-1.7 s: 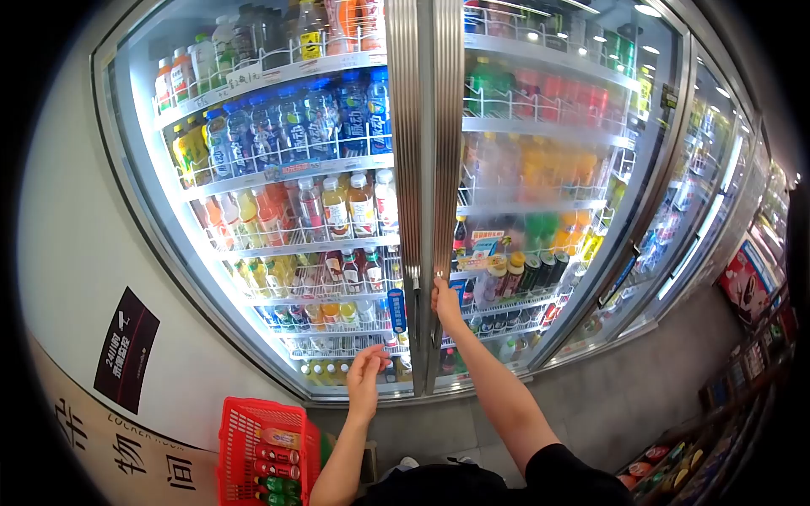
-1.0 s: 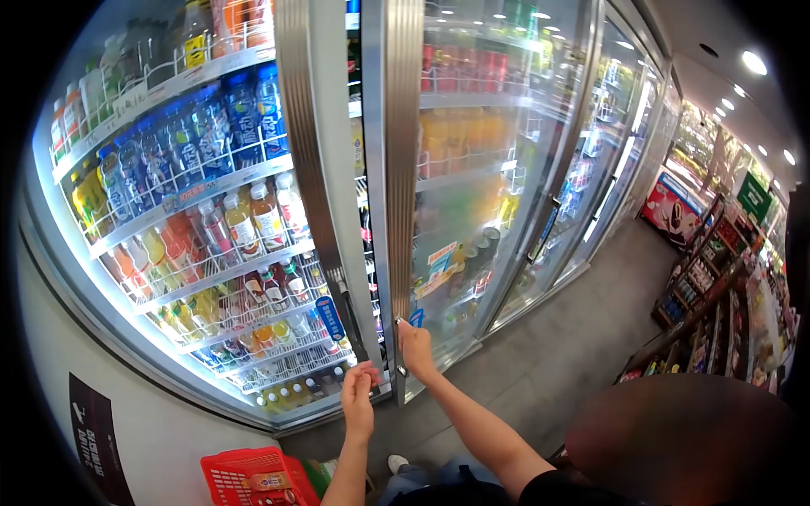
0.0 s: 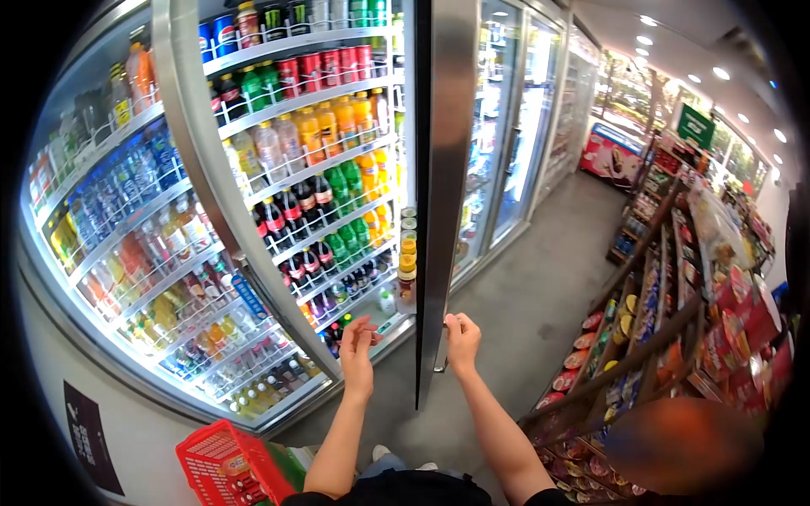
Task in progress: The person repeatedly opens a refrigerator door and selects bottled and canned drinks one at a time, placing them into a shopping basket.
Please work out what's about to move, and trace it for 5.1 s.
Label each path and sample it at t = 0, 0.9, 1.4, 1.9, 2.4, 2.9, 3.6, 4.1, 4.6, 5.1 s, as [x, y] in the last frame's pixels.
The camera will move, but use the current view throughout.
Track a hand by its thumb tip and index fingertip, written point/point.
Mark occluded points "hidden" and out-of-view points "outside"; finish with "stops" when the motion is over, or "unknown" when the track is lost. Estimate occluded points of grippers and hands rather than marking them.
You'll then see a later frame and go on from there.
glass refrigerator door: [443, 190] [495, 119] stops
clear soda water bottle with yellow cap: [267, 149] [267, 149] [267, 149] [267, 145] [277, 151] [287, 140] [323, 206] [322, 239] [280, 310] [252, 352]
left hand: [366, 332]/[369, 319] [300, 266]/[304, 256] [254, 175]/[263, 171] [244, 140]/[254, 138] [255, 149]/[263, 152] [279, 155]/[268, 138] [303, 204]/[304, 194] [300, 240]/[304, 230] [269, 319]/[268, 312] [250, 361]/[242, 356]
right hand: [452, 315]/[449, 331] [351, 241]/[347, 239] [315, 171]/[310, 173] [292, 141]/[286, 142] [285, 141]/[283, 149] [298, 133]/[290, 142] [330, 187]/[318, 196] [328, 231]/[319, 231] [288, 307]/[283, 306] [258, 345]/[253, 347]

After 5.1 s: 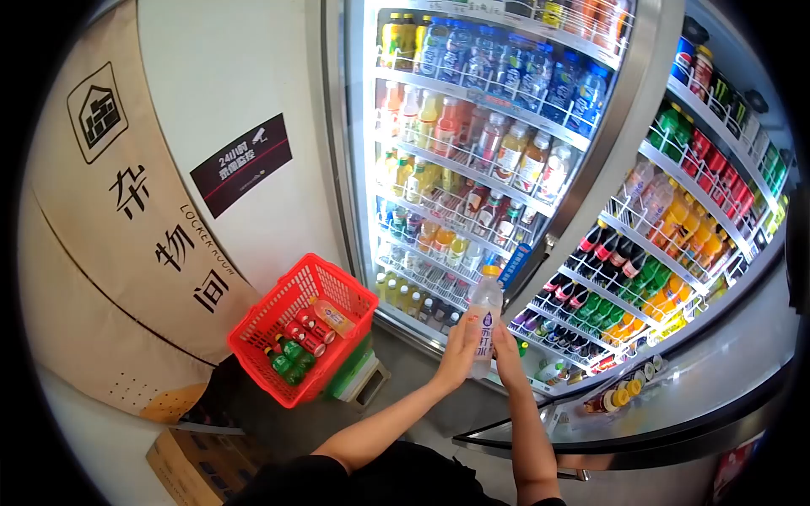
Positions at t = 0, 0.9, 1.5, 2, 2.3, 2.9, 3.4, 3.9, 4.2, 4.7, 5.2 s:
glass refrigerator door: [671, 392] [671, 392] [671, 392] [671, 392] [671, 392] [671, 392] [671, 392] [671, 392] [671, 392] [671, 392] [694, 232]
clear soda water bottle with yellow cap: [482, 323] [340, 281] [295, 311] [286, 346] [279, 358] [275, 361] [281, 366] stops
left hand: [476, 332]/[472, 315] [335, 291]/[335, 283] [294, 319]/[290, 316] [281, 352]/[281, 353] [280, 361]/[276, 360] [287, 368]/[278, 367] [242, 331]/[247, 326] [283, 289]/[287, 280] [361, 270]/[364, 258] [489, 300]/[490, 287] [489, 285]/[496, 275]
right hand: [496, 330]/[487, 320] [350, 284]/[345, 278] [301, 310]/[291, 307] [290, 351]/[286, 350] [285, 366]/[281, 362] [282, 370]/[282, 353] [283, 320]/[285, 325] [347, 267]/[340, 263] [475, 259]/[463, 255] [577, 286]/[571, 283] [569, 268]/[552, 280]

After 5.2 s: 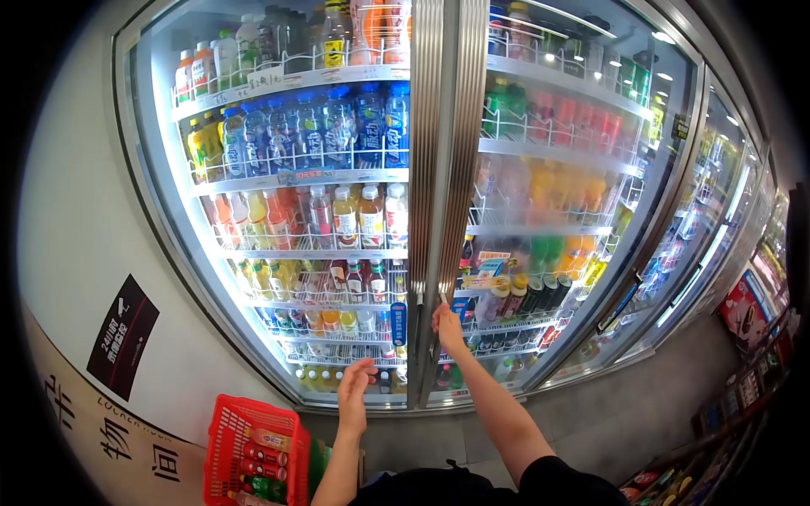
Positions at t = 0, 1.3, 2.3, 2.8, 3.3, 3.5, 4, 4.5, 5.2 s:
glass refrigerator door: [557, 202] [577, 286] [690, 334] [720, 314] stops
clear soda water bottle with yellow cap: hidden [515, 185] [515, 185] [515, 185] [515, 185] [515, 185] [517, 186] [538, 190] [547, 298]
left hand: [364, 374]/[367, 359] [403, 412]/[415, 404] [527, 462]/[537, 452] [532, 368]/[539, 353] [508, 251]/[513, 241] [510, 206]/[516, 204] [504, 169]/[511, 171] [532, 200]/[526, 178] [536, 287]/[545, 284]
right hand: [444, 303]/[434, 321] [490, 397]/[478, 414] [633, 492]/[639, 492] [598, 371]/[603, 359] [566, 267]/[556, 263] [552, 233]/[543, 227] [531, 181]/[525, 185] [548, 202]/[543, 194] [556, 303]/[554, 294]

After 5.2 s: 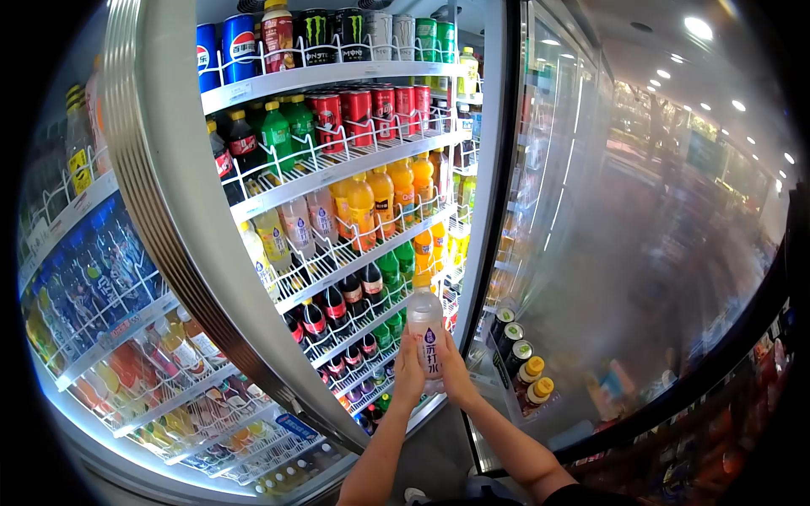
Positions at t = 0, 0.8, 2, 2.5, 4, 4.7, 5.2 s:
clear soda water bottle with yellow cap: [427, 336] [362, 471] outside hidden outside stops
left hand: [407, 339]/[415, 323] outside/[359, 490] outside unknown
right hand: [440, 343]/[432, 328] [390, 483]/[365, 468] outside unknown

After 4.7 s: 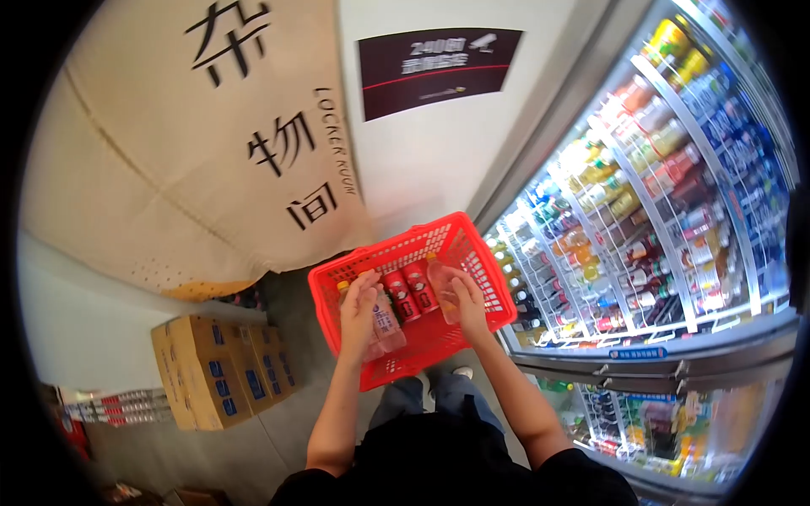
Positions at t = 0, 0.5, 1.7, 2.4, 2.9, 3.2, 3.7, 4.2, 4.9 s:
glass refrigerator door: [658, 430] [658, 430] hidden [736, 443] [703, 487] [693, 505] outside hidden hidden
left hand: [372, 288]/[373, 273] [554, 319]/[556, 294] [633, 402]/[640, 393] [588, 390]/[595, 383] [610, 433]/[615, 432] [595, 478]/[601, 476] outside outside [670, 475]/[674, 474]
right hand: [454, 280]/[444, 271] [630, 343]/[625, 328] [682, 383]/[666, 391] [667, 403]/[651, 412] [633, 458]/[624, 461] [613, 493]/[598, 499] outside outside [675, 505]/[679, 497]

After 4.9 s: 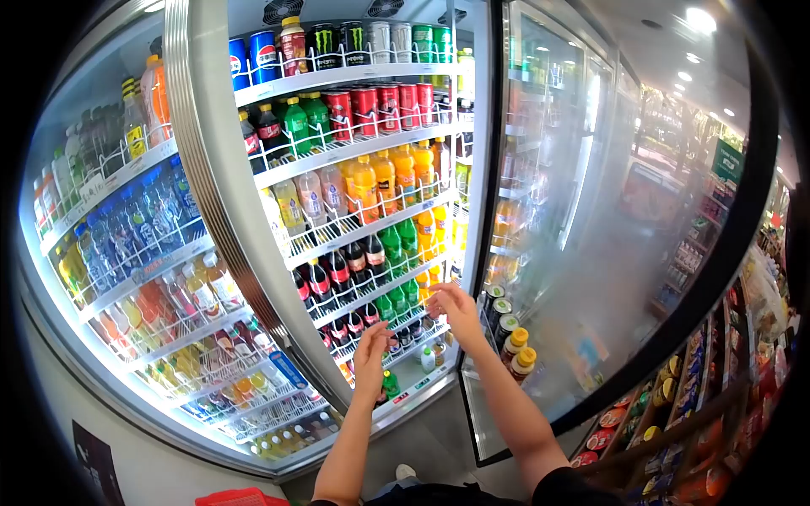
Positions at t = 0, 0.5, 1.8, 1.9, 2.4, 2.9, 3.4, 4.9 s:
orange juice bottle: [364, 188] [364, 188] [371, 175] [373, 174] [372, 223] [396, 274] [392, 341] [212, 462]
left hand: [382, 337]/[386, 325] [348, 234]/[355, 228] [369, 192]/[358, 180] [373, 190]/[362, 175] [371, 233]/[375, 224] [388, 287]/[390, 274] [386, 363]/[373, 345] [231, 475]/[216, 458]
right hand: [440, 293]/[431, 288] [403, 225]/[390, 225] [399, 186]/[378, 188] [405, 188]/[383, 186] [386, 242]/[393, 218] [408, 291]/[407, 283] [408, 355]/[398, 343] [236, 465]/[230, 454]

